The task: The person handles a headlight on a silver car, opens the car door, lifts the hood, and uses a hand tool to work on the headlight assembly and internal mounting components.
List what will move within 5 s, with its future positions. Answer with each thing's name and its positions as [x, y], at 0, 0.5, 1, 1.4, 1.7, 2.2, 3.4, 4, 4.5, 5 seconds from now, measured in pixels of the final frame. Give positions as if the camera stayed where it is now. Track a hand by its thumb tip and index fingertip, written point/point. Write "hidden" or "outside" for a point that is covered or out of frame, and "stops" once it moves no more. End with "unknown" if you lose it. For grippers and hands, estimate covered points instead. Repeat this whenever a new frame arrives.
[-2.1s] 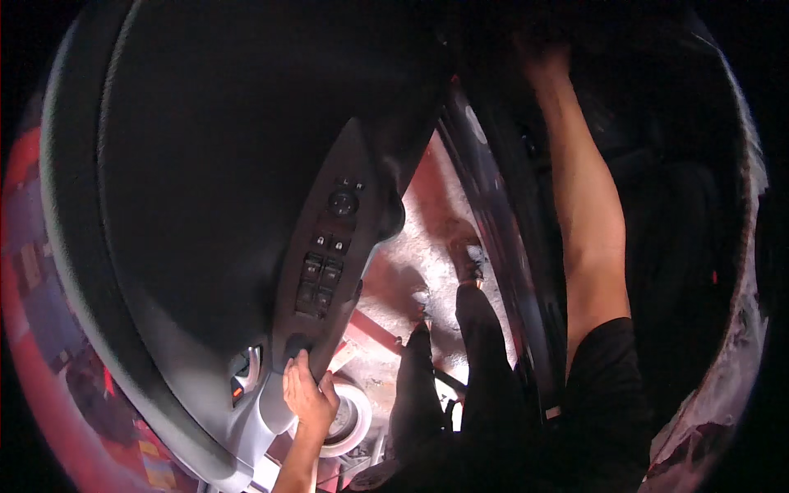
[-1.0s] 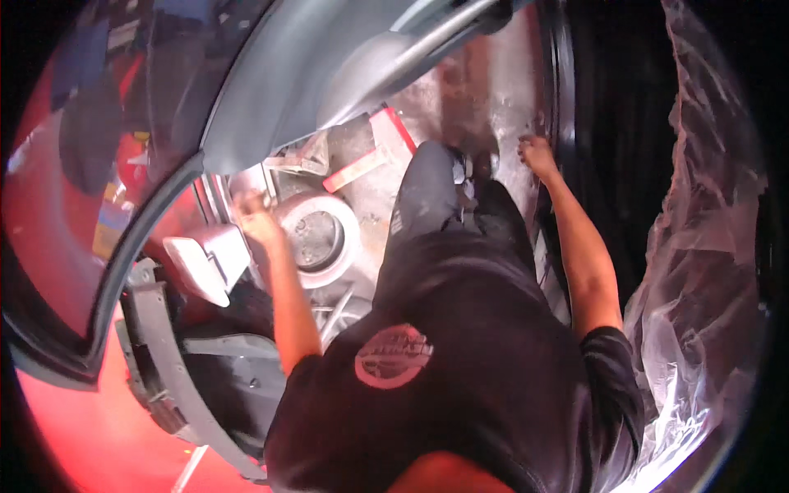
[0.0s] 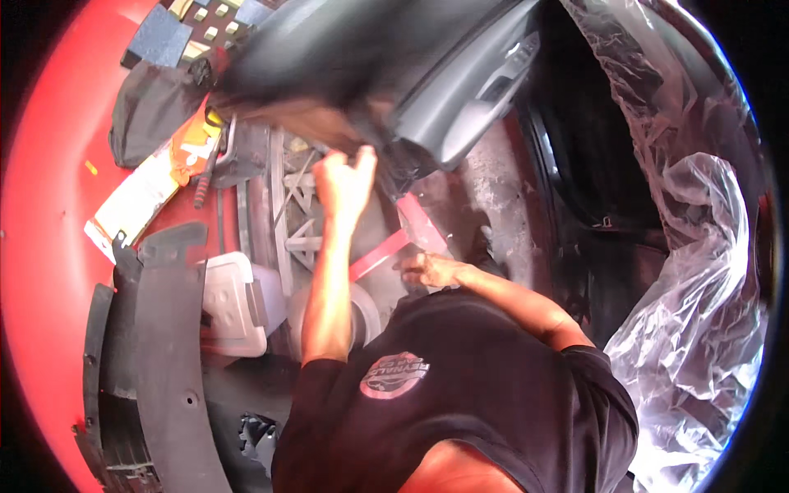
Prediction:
car door: [394, 68] [567, 154] [629, 156] [622, 132] [611, 105] [611, 105] hidden hidden hidden hidden
left hand: [361, 155]/[348, 158] [530, 282]/[554, 246] [498, 249]/[504, 237] [408, 241]/[412, 237] [388, 205]/[387, 205] [388, 133]/[392, 139] outside outside outside outside
right hand: [408, 278]/[398, 267] [572, 236]/[566, 234] [637, 238]/[645, 214] [643, 210]/[654, 190] [514, 187]/[511, 173] [486, 63]/[486, 65] outside outside outside outside

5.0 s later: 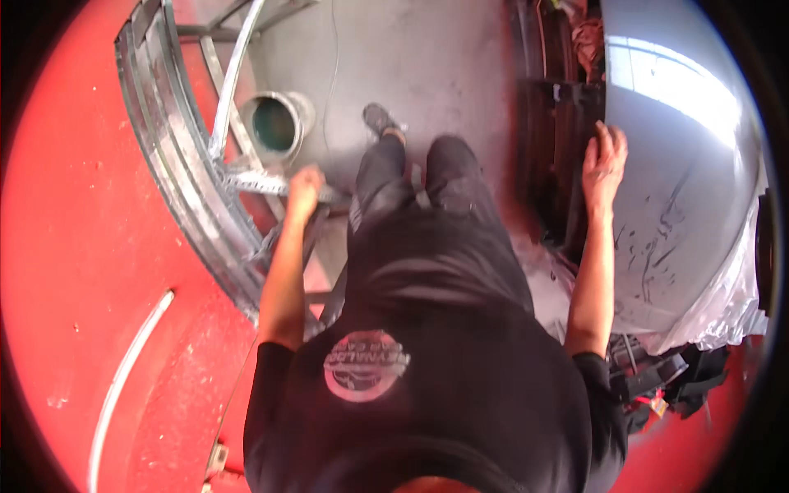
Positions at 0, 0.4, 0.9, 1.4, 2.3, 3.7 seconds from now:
silver car hood: [676, 173] [676, 173] [676, 173] [676, 173] [676, 173] [729, 161]
left hand: [316, 176]/[322, 173] [336, 214]/[337, 209] [355, 221]/[353, 212] [377, 194]/[375, 182] [531, 12]/[525, 18] [593, 17]/[578, 29]
right hand: [596, 140]/[600, 124] [598, 124]/[614, 94] [601, 128]/[615, 98] [532, 107]/[531, 81] [599, 199]/[587, 176] [608, 158]/[599, 132]

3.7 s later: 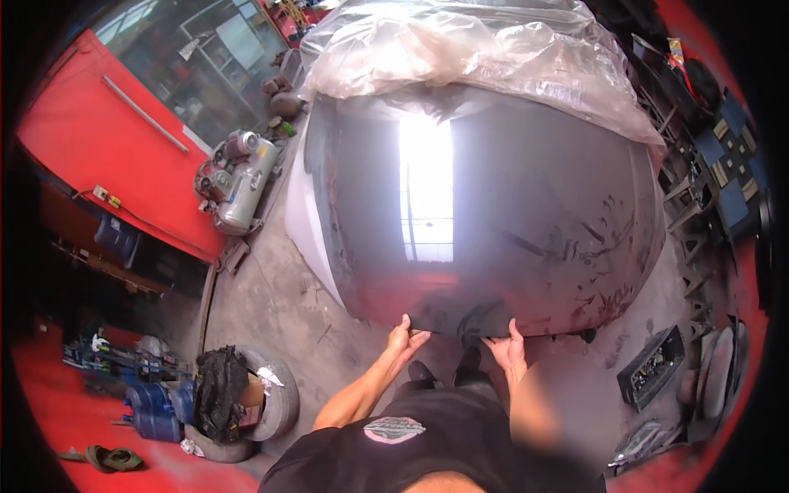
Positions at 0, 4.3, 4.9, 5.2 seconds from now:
left hand: [404, 315]/[416, 323] [354, 395]/[354, 390] [316, 418]/[322, 415] [298, 417]/[298, 419]
right hand: [515, 319]/[497, 315] [389, 244]/[401, 242] [350, 426]/[351, 423] [337, 438]/[336, 438]

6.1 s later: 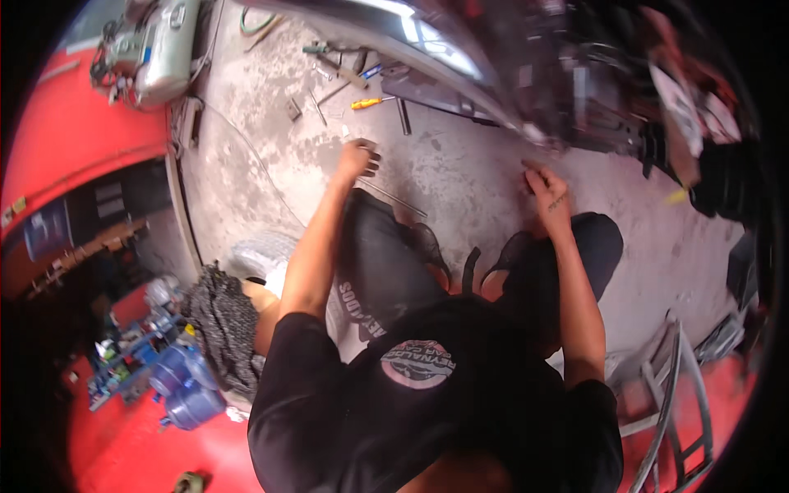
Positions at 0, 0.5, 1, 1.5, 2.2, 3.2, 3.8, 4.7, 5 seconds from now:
T-handle socket wrench: [390, 196] [345, 194] [327, 155] hidden hidden hidden hidden hidden hidden
left hand: [371, 147]/[376, 146] [365, 197]/[357, 196] [352, 184]/[329, 167] unknown
right hand: [533, 172]/[529, 161] [457, 208]/[454, 196] [459, 319]/[505, 66] unknown

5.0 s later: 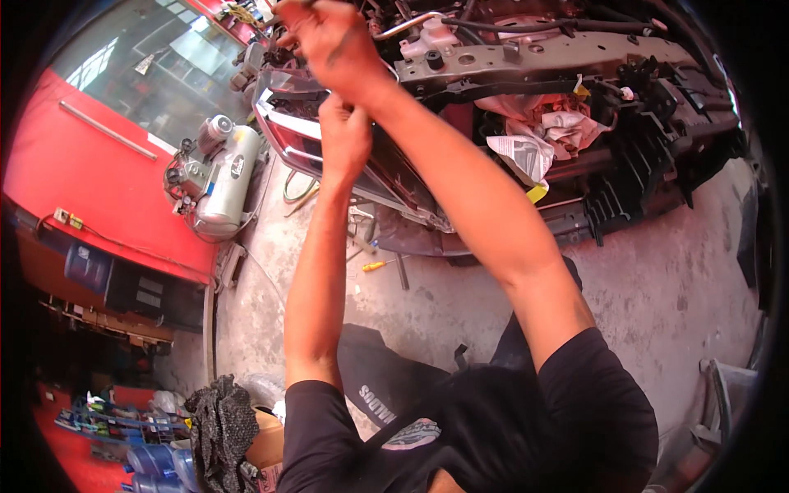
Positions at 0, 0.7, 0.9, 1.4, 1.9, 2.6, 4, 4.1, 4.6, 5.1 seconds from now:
T-handle socket wrench: [345, 76] [347, 82] [365, 62] [353, 70] [372, 76] [366, 70] [353, 83] [356, 81] [444, 36] [522, 12]
left hand: [373, 92]/[374, 80] [379, 74]/[378, 71] [382, 67]/[385, 60] [378, 77]/[379, 74] [386, 74]/[388, 69] [381, 78]/[377, 75] [380, 95]/[386, 91] [385, 97]/[385, 93] [315, 175]/[311, 177] [372, 190]/[370, 176]
right hand: [272, 24]/[284, 12] [296, 1]/[299, 1] outside [305, 4]/[309, 1] outside [340, 5]/[336, 1] [345, 61]/[351, 48] [344, 58]/[352, 43] outside [512, 5]/outside

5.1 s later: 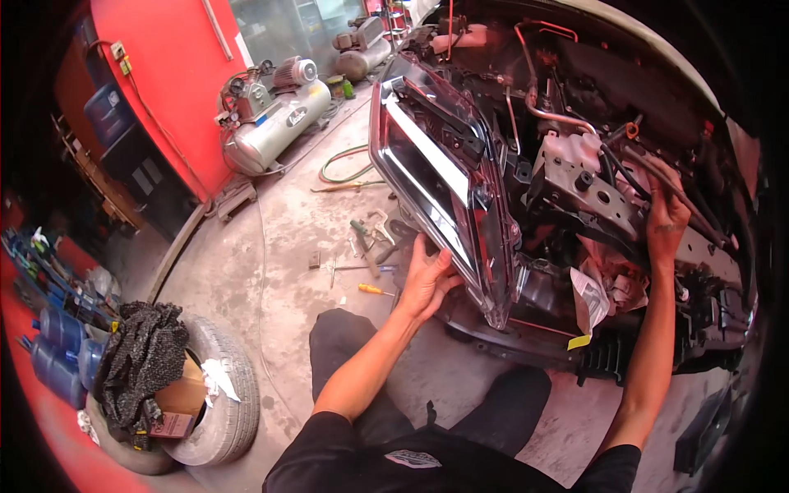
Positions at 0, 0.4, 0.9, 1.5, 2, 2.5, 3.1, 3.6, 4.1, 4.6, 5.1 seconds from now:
T-handle socket wrench: [660, 187] [652, 186] [650, 191] [649, 194] hidden hidden [643, 187] [645, 181] stops
headlight assembly: [441, 179] [443, 180] [442, 180] [442, 185] [484, 206] [488, 212] [455, 182] [438, 179] stops
left hand: [448, 248]/[443, 227] [451, 247]/[441, 224] [451, 248]/[433, 222] [451, 251]/[436, 221] [428, 248]/[442, 232] [418, 249]/[433, 230] [442, 250]/[439, 221] [451, 249]/[437, 221] stops
right hand: [657, 177]/[654, 161] [643, 178]/[640, 163] [639, 181]/[634, 163] [640, 184]/[635, 166] [641, 176]/[636, 162] [635, 176]/[639, 168] stops

